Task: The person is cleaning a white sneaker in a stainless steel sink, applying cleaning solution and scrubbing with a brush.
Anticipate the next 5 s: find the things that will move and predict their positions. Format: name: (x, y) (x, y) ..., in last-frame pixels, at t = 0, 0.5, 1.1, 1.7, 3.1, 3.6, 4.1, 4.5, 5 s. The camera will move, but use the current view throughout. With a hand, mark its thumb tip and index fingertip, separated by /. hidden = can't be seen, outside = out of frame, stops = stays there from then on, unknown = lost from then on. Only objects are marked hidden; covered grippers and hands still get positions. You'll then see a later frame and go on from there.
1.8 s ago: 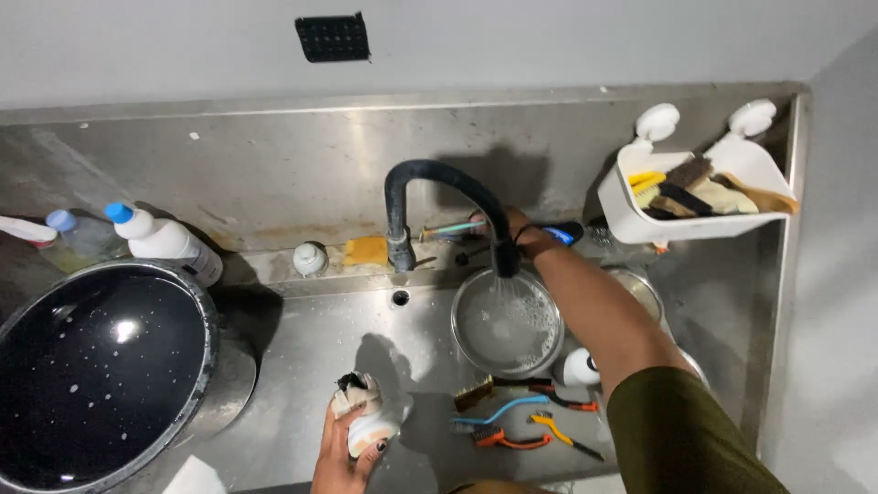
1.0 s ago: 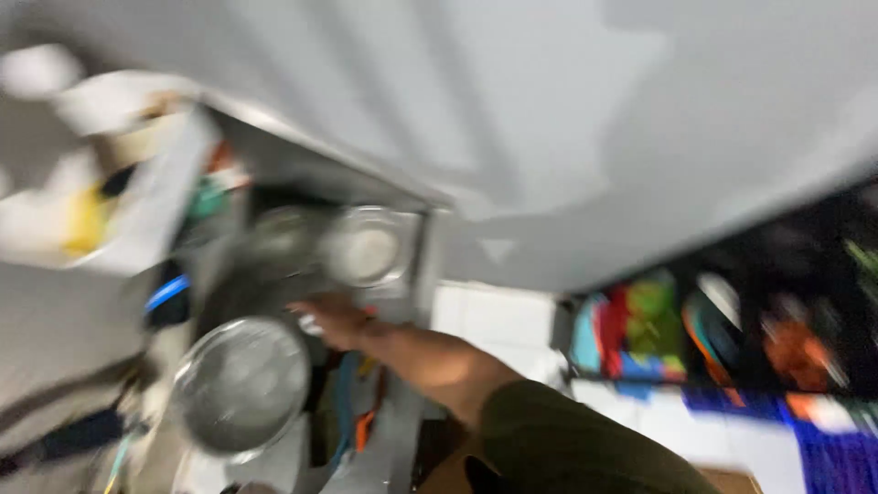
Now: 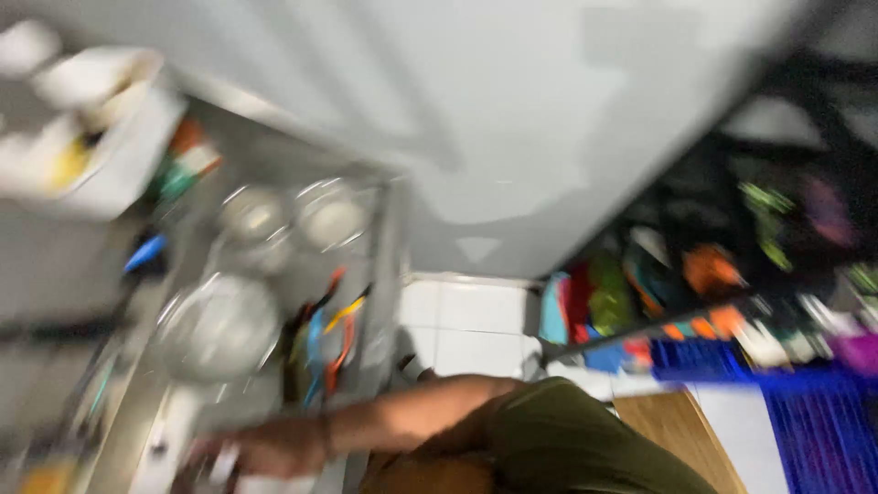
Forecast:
white sneaker: hidden (335, 321) (331, 328) (316, 349) (294, 365) (304, 363) (325, 362) (325, 363) (333, 355)
white spray bottle with black nozzle: (219, 469) (382, 366) (390, 363) (401, 368) (394, 352) (387, 358) (399, 332) (487, 208) (481, 218)
left hand: (257, 466)/(217, 452) (348, 336)/(322, 314) (346, 349)/(313, 323) (289, 358)/(280, 359) (317, 413)/(281, 396) (298, 400)/(276, 386) (325, 393)/(299, 378) (316, 422)/(291, 411) (330, 398)/(310, 396)
right hand: (221, 475)/(188, 476) (361, 332)/(352, 291) (357, 338)/(340, 307) (370, 346)/(352, 317) (355, 322)/(338, 293) (349, 332)/(336, 304) (382, 309)/(366, 274) (492, 199)/(498, 176) (479, 218)/(494, 192)

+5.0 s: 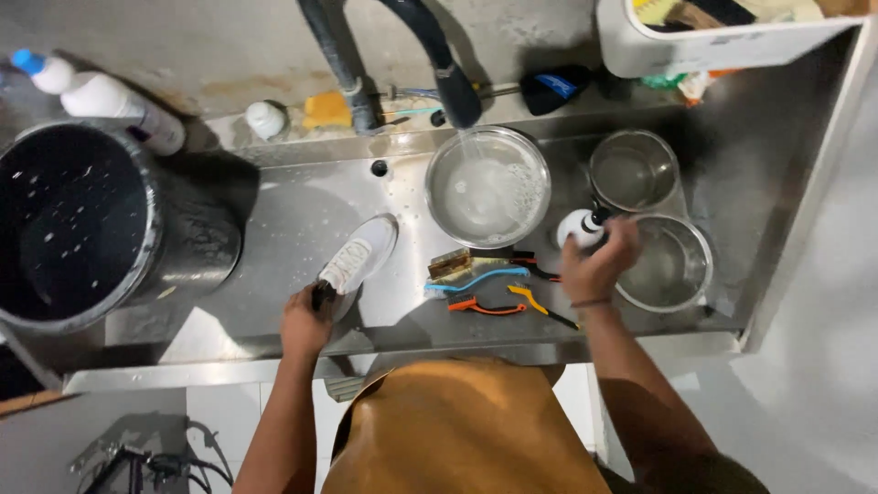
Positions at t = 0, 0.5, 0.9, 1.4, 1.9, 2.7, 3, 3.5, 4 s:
white sneaker: (354, 263) (345, 265) (346, 259) (348, 256) (350, 258) (339, 255) (345, 254) (340, 251) (338, 248)
wooden scrub brush with yellow bristles: (450, 263) (446, 272) (467, 277) (451, 282) (454, 200) (280, 263) (288, 262) (333, 201) (276, 253)
left hand: (328, 300)/(316, 286) (319, 299)/(316, 291) (330, 285)/(322, 285) (324, 285)/(322, 293) (332, 287)/(333, 293) (328, 292)/(334, 286) (339, 287)/(339, 287) (326, 284)/(324, 284) (330, 280)/(325, 273)
right hand: (572, 231)/(610, 217) (437, 284)/(437, 275) (464, 288)/(477, 270) (459, 300)/(480, 277) (485, 212)/(490, 184) (310, 292)/(324, 251) (321, 293)/(321, 267) (360, 211)/(370, 199) (322, 280)/(320, 264)

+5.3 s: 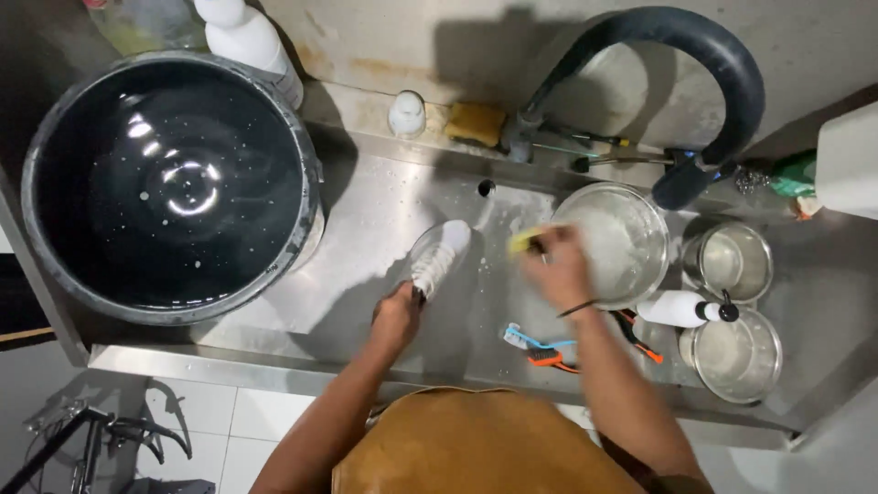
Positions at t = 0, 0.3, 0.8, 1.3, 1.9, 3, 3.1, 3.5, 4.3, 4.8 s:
white sneaker: (436, 261) (432, 285) (422, 264) (438, 264) (444, 260) (429, 266) (431, 267) (440, 276) (441, 272) (445, 267)
wooden scrub brush with yellow bristles: (530, 243) (481, 214) (439, 237) (421, 308) (433, 303) (503, 295) stops
left hand: (413, 308)/(408, 302) (405, 296)/(405, 301) (384, 280)/(389, 291) (395, 283)/(394, 287) (408, 282)/(411, 285) (406, 305)/(400, 289) (406, 306)/(401, 285) (399, 311)/(402, 284) (421, 282)/(411, 281) (416, 278)/(417, 271)
right hand: (520, 255)/(530, 248) (461, 234)/(475, 222) (435, 267)/(445, 240) (427, 309)/(417, 291) (441, 328)/(440, 281) (413, 290)/(427, 292) (414, 291)/(428, 300) (407, 308)/(422, 313) (432, 287)/(428, 270) (443, 277)/(442, 275)

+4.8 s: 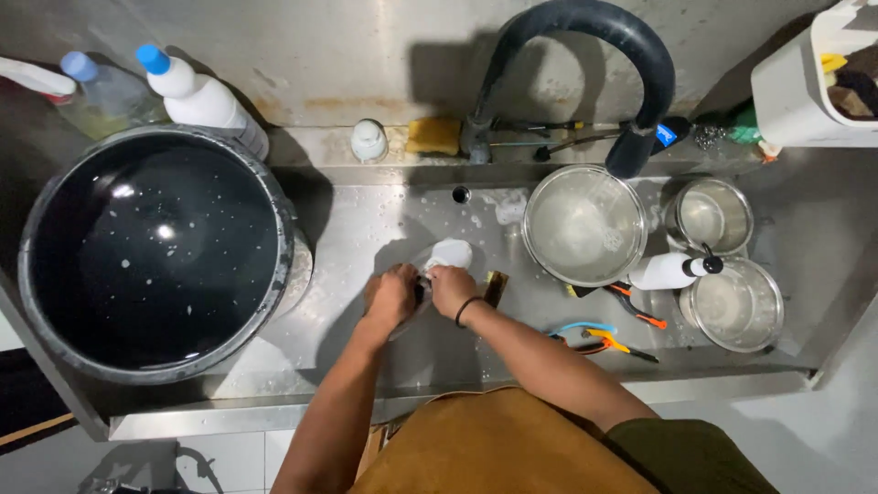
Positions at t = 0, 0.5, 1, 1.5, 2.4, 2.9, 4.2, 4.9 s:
white sneaker: (434, 274) (434, 272) (437, 274) (434, 277) (440, 293) (435, 301) (442, 296) (417, 292)
white spray bottle with black nozzle: (668, 272) (668, 272) (668, 272) (668, 272) (715, 273) (498, 328) (693, 290) (670, 283)
left hand: (408, 290)/(407, 284) (420, 266)/(417, 272) (418, 279)/(415, 279) (432, 292)/(416, 278) (431, 307)/(420, 285) (435, 315)/(422, 287) (435, 311)/(419, 290) (416, 310)/(393, 301)
right hand: (434, 285)/(433, 282) (428, 284)/(434, 274) (439, 280)/(438, 274) (463, 275)/(466, 265) (760, 284)/(811, 277) (483, 302)/(491, 265) (711, 287)/(761, 284) (571, 303)/(583, 290)

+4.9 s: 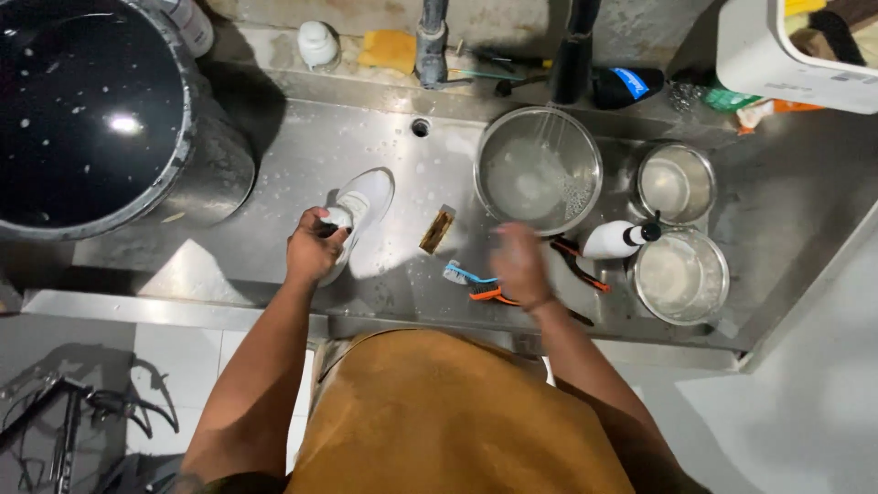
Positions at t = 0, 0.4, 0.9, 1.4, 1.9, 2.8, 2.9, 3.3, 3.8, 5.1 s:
white sneaker: (354, 215) (351, 215) (353, 206) (349, 198) (350, 203) (363, 216) (361, 213) (357, 211) (355, 208) (342, 211)
wooden scrub brush with yellow bristles: (438, 229) (432, 236) (458, 173) (379, 202) (369, 203) (348, 226) (391, 195) (432, 164) (428, 186) (366, 200)
left hand: (349, 232)/(327, 221) (345, 231)/(327, 217) (349, 230)/(342, 214) (342, 233)/(338, 212) (342, 231)/(339, 211) (349, 221)/(351, 212) (347, 237)/(350, 213) (337, 235)/(344, 212) (351, 216)/(340, 196) (350, 218)/(310, 159)
right hand: (502, 243)/(514, 229) (425, 252)/(429, 233) (443, 187)/(457, 170) (368, 220)/(379, 209) (362, 212)/(369, 210) (342, 226)/(358, 197) (367, 206)/(384, 181) (421, 173)/(440, 155) (423, 189)/(430, 176) (364, 187)/(373, 178)

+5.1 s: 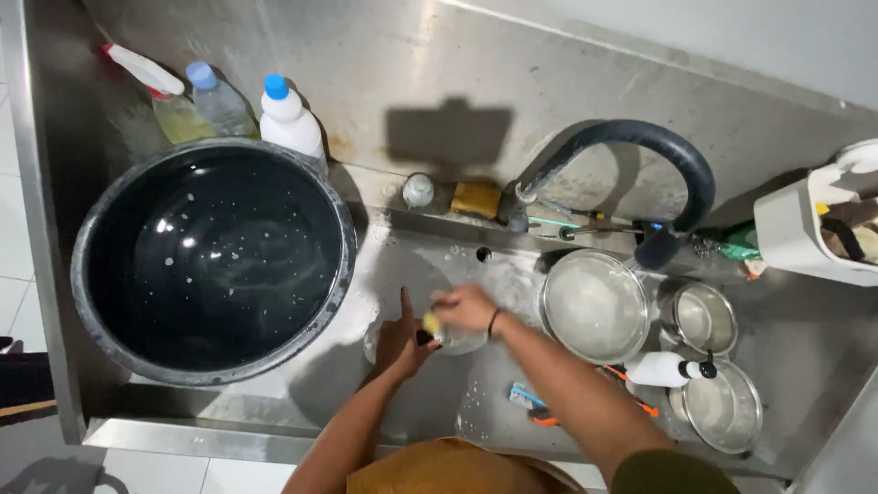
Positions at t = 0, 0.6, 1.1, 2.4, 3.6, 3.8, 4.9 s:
white sneaker: (432, 335) (447, 339) (446, 314) (443, 331) (443, 327) (444, 329) (422, 324)
wooden scrub brush with yellow bristles: (435, 317) (484, 295) (563, 278) (470, 304) (439, 328) (480, 305) (464, 294)
left hand: (438, 342)/(405, 286) (437, 339)/(418, 291) (431, 329)/(426, 317) (435, 346)/(413, 290) (423, 358)/(418, 302) (422, 356)/(416, 303) (418, 324)/(401, 335)
right hand: (441, 308)/(443, 297) (482, 298)/(485, 285) (546, 284)/(552, 279) (457, 311)/(463, 297) (445, 335)/(447, 321) (459, 308)/(463, 304) (449, 300)/(457, 288)

